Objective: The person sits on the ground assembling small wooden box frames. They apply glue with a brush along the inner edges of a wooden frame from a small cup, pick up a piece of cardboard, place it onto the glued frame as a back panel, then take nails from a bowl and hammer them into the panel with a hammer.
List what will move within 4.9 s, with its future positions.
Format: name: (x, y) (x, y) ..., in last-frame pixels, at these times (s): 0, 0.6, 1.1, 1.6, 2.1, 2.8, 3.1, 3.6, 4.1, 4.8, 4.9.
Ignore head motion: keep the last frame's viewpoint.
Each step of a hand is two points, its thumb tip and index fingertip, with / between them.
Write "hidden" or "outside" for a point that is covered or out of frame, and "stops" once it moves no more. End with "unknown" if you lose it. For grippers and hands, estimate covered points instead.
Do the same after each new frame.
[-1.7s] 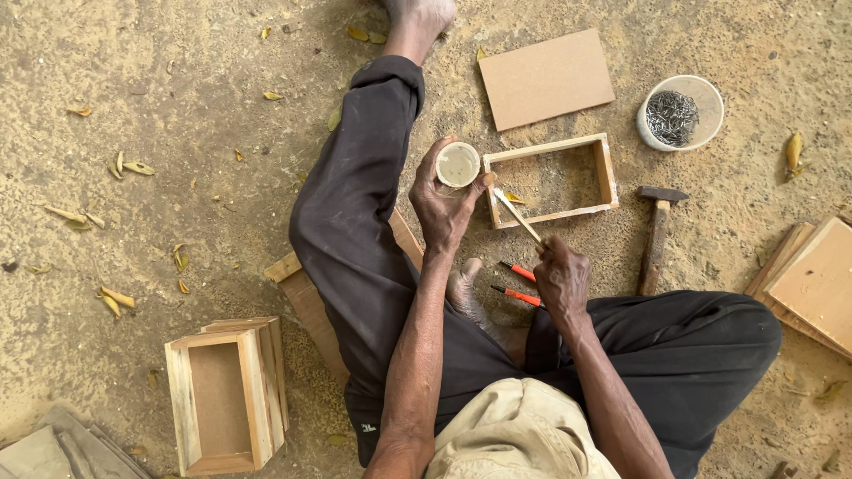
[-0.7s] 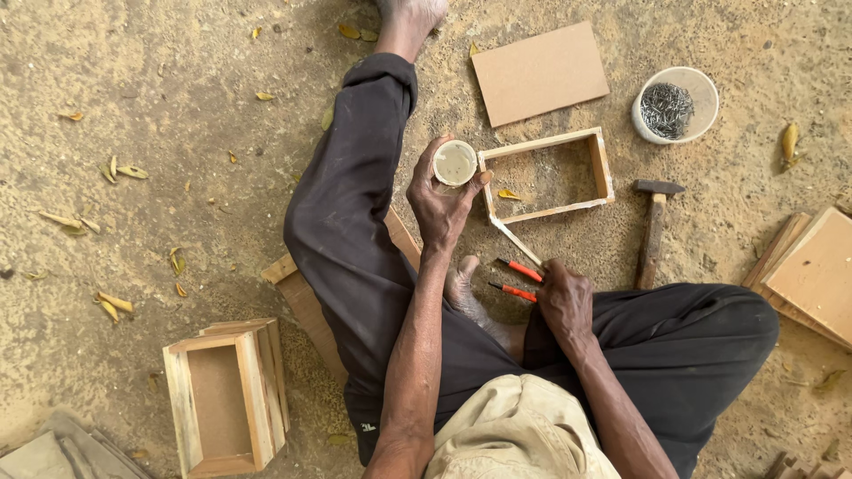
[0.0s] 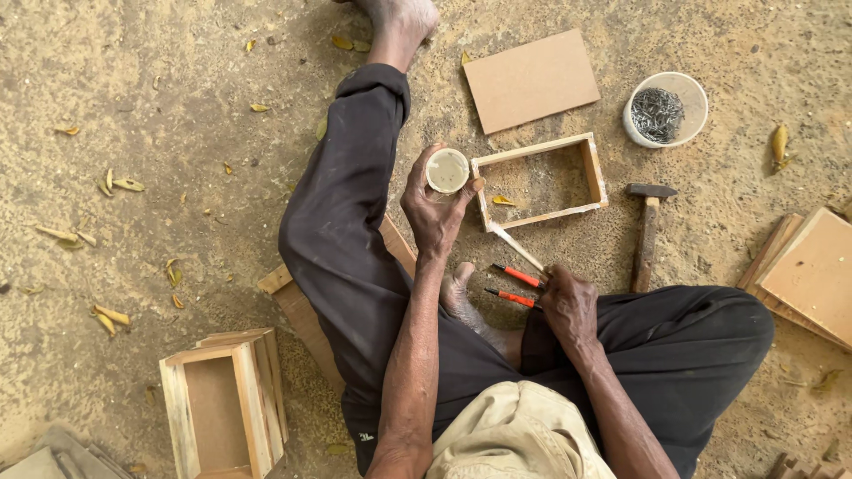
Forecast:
small glue cup: (446, 172) (490, 190) (514, 205) (517, 214) (519, 217) (482, 190) (445, 179) (444, 175) (453, 176) stops
wooden glue brush stick: (520, 249) (581, 217) (544, 234) (531, 223) (536, 223) (572, 222) (529, 182) (523, 185) (534, 182) (536, 183) (545, 184)
left hand: (479, 183)/(440, 147) (519, 201)/(487, 157) (536, 219)/(522, 178) (532, 227)/(526, 188) (531, 228)/(525, 187) (508, 209)/(480, 166) (476, 192)/(438, 156) (477, 188)/(436, 151) (483, 189)/(444, 152) stops
right hand: (551, 277)/(549, 277) (609, 263)/(614, 250) (563, 266)/(560, 253) (536, 251)/(539, 236) (550, 238)/(548, 249) (615, 250)/(616, 241) (562, 204)/(558, 198) (547, 199)/(547, 200) (559, 200)/(558, 203) (558, 205)/(553, 209) (566, 205)/(563, 214)

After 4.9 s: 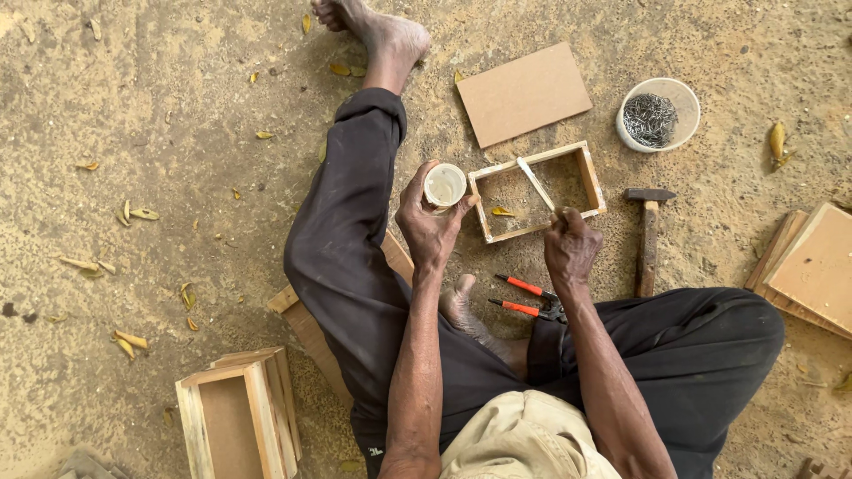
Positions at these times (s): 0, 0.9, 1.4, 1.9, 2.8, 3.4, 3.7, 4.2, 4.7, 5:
small glue cup: (445, 185) (444, 185) (444, 186) (470, 204) (486, 221) (479, 210) (462, 200) stops
wooden glue brush stick: (539, 188) (490, 199) (534, 190) (529, 230) (501, 223) (519, 225) (564, 207) (557, 188) (550, 192) (547, 189)
left hand: (476, 196)/(436, 162) (475, 195)/(433, 161) (476, 200)/(436, 166) (496, 210)/(469, 174) (505, 229)/(489, 192) (504, 226)/(477, 181) (491, 218)/(455, 175) stops
right hand: (560, 208)/(558, 216) (516, 215)/(514, 219) (553, 210)/(554, 218) (573, 258)/(569, 251) (513, 247)/(504, 230) (545, 245)/(543, 239) (606, 233)/(600, 228) (583, 208)/(579, 201) (577, 207)/(571, 202) (573, 206)/(569, 206)

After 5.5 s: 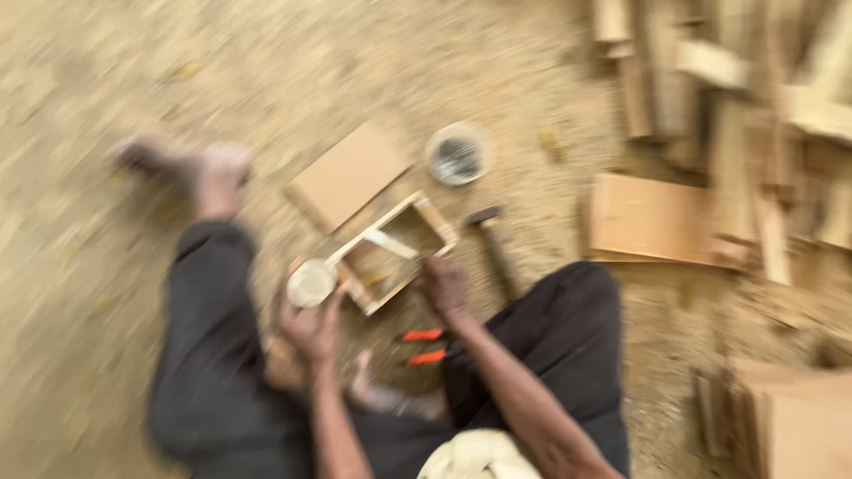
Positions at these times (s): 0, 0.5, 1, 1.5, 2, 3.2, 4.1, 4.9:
small glue cup: (310, 283) (312, 283) (309, 282) (328, 279) (352, 283) (351, 280) (306, 279) (300, 284)
wooden glue brush stick: (398, 247) (401, 247) (409, 236) (413, 229) (382, 293) (384, 282) (436, 221) (427, 219)
left hand: (342, 283)/(300, 261) (344, 286)/(302, 264) (343, 282)/(297, 262) (352, 284)/(310, 259) (375, 287)/(338, 259) (379, 291)/(337, 259) (335, 271)/(291, 266) (325, 273)/(279, 269)
right hand: (417, 270)/(422, 260) (416, 271)/(422, 268) (426, 246)/(430, 259) (439, 255)/(440, 247) (415, 304)/(402, 303) (417, 286)/(413, 285) (457, 227)/(453, 222) (453, 225)/(444, 221)

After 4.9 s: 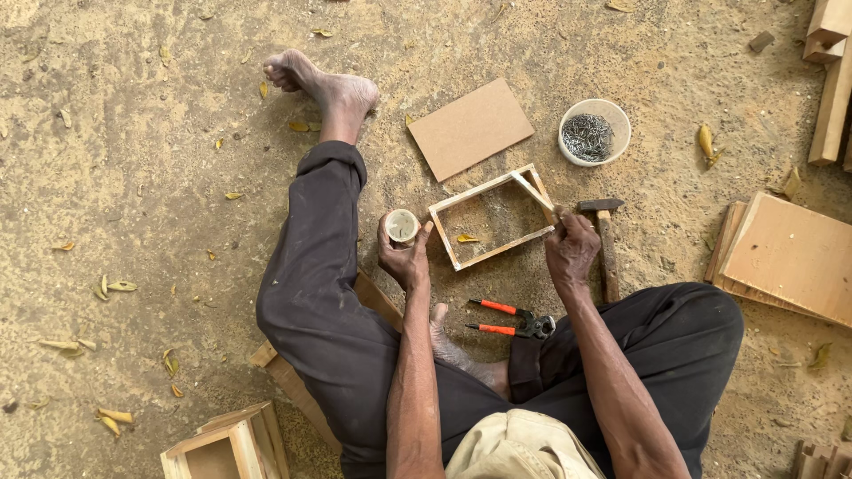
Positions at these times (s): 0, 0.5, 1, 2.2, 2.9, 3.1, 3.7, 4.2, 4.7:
small glue cup: (401, 226) (401, 225) (394, 228) (398, 229) (704, 204) (714, 188) stops
wooden glue brush stick: (538, 196) (546, 193) (653, 172) (773, 221) (798, 223) stops
rectangular brown cardboard panel: (470, 129) (470, 129) (470, 129) (470, 129) (470, 129) (470, 129) (470, 129) (481, 132) (467, 173)
left hand: (427, 222)/(387, 207) (430, 220)/(391, 207) (426, 224)/(382, 210) (422, 230)/(394, 216) (732, 223)/(725, 180) (740, 207)/(734, 163) (525, 150)/(494, 86) (480, 174)/(475, 110) (473, 215)/(443, 156)
right hand: (564, 208)/(556, 202) (571, 206)/(567, 199) (662, 207)/(668, 193) (785, 250)/(807, 239) (770, 232)/(784, 227) (776, 222)/(784, 215) (762, 222)/(774, 213) (761, 216)/(761, 208) (666, 211)/(665, 210)

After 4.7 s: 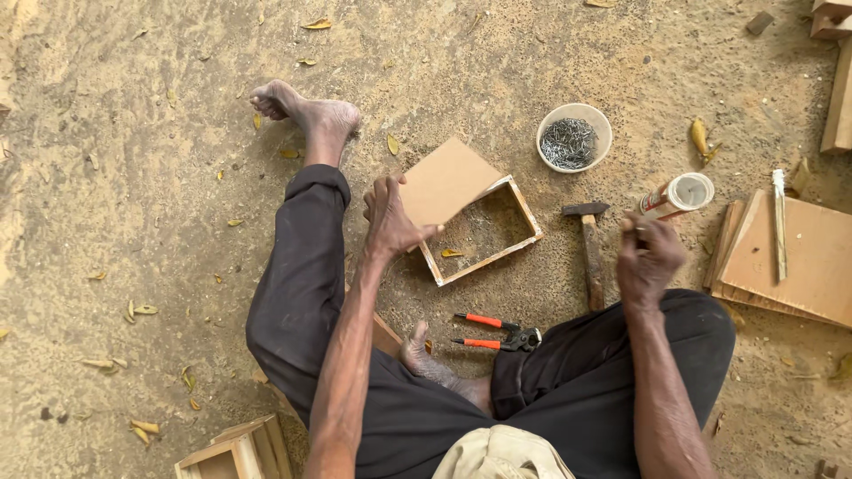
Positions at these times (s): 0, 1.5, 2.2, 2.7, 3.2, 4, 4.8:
rectangular brown cardboard panel: (441, 188) (463, 213) stops
left hand: (437, 231)/(401, 177) (423, 254)/(416, 229) (421, 255)/(415, 235) (417, 239)/(397, 223) (414, 236)/(401, 226) (412, 246)/(396, 233) (415, 246)/(402, 235)
right hand: (628, 219)/(628, 217) (534, 235)/(531, 221) (525, 241)/(517, 225) (523, 232)/(528, 222) (518, 226)/(520, 212) (533, 236)/(526, 224) (519, 236)/(523, 224)

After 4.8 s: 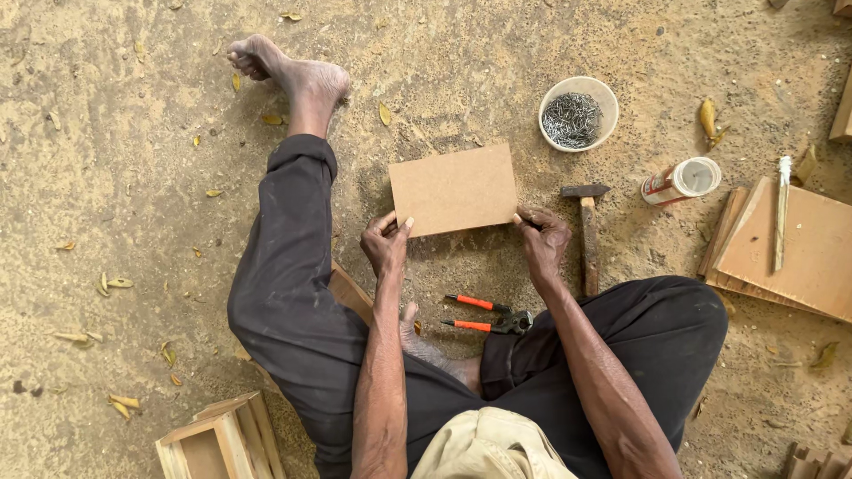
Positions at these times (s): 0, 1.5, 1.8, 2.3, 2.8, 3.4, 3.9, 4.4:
pinch of small nails: hidden hidden hidden hidden hidden hidden (581, 121) (561, 127)
left hand: (408, 222)/(395, 210) (416, 238)/(388, 211) (406, 220)/(388, 210) (405, 220)/(380, 209) (569, 133)/(580, 123) (585, 106)/(589, 115) (586, 106)/(589, 107) (557, 125)/(561, 115)
right hand: (515, 215)/(519, 203) (518, 212)/(521, 201) (510, 211)/(512, 205) (518, 214)/(518, 208) (587, 231)/(587, 229) (601, 221)/(594, 217) (591, 216)/(588, 216) (593, 214)/(588, 212)

